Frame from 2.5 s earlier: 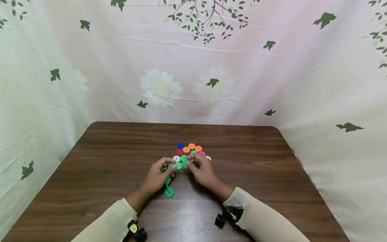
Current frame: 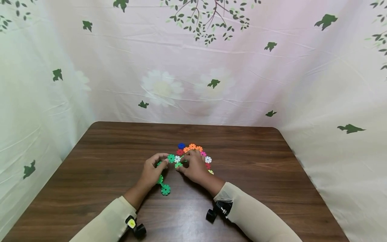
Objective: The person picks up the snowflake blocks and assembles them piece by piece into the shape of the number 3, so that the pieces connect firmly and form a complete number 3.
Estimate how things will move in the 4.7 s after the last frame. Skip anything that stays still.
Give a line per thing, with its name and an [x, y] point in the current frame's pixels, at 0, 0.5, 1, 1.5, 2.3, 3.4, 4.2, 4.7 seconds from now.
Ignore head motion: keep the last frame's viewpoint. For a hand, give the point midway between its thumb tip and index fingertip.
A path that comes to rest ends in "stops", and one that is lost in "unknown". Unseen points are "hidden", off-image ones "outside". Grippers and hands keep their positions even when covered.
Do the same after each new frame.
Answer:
left hand: [170, 159] [171, 158] [172, 158] [173, 160] [175, 164] [176, 167] [174, 162] [175, 163]

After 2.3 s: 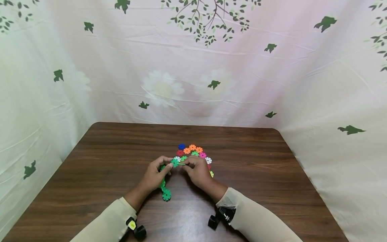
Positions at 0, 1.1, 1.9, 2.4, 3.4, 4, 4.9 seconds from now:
right hand: [182, 167] [181, 169] [182, 166] [183, 166] [189, 162] stops

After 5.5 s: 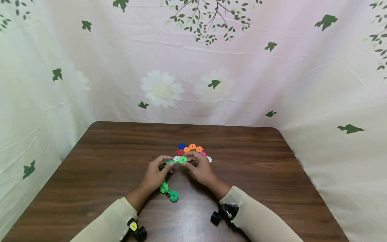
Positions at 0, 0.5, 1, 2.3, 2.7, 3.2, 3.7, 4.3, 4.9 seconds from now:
light green snowflake block: [195, 153] [195, 153] [195, 153] [195, 153] [195, 154] [195, 155] [192, 157] [186, 160] [185, 161]
right hand: [184, 161] [184, 164] [182, 163] [197, 155] [196, 155] [196, 156] [192, 159] [188, 163] [184, 162]

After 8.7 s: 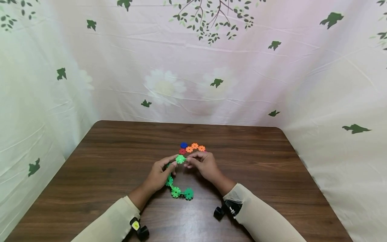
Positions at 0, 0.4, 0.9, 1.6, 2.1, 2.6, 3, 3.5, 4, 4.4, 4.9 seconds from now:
light green snowflake block: [180, 159] [180, 160] [181, 161] [181, 160] [181, 161] [179, 160] [175, 163] [172, 163] stops
light green snowflake block: [187, 159] [187, 161] [188, 161] [187, 162] [188, 163] [186, 160] [182, 162] [179, 161] stops
left hand: [179, 160] [179, 161] [180, 169] [180, 166] [181, 164] stops
right hand: [189, 161] [187, 165] [188, 165] [186, 166] [187, 167] [186, 164] [186, 166] [195, 165] [209, 169] [215, 174] [211, 172]

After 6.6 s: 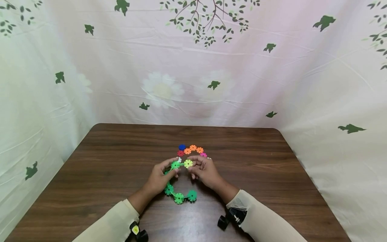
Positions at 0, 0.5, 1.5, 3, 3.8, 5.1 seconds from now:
green snowflake block chain: [169, 190] [170, 190] [175, 184] [168, 181] [167, 175] [170, 175]
yellow snowflake block: [188, 163] [189, 165] [186, 162] [171, 157] [174, 156] [178, 157]
yellow snowflake block: [201, 162] [201, 162] [201, 162] [201, 162] [201, 163] [187, 168]
right hand: [190, 165] [190, 167] [190, 163] [199, 161] [202, 166] [189, 173]

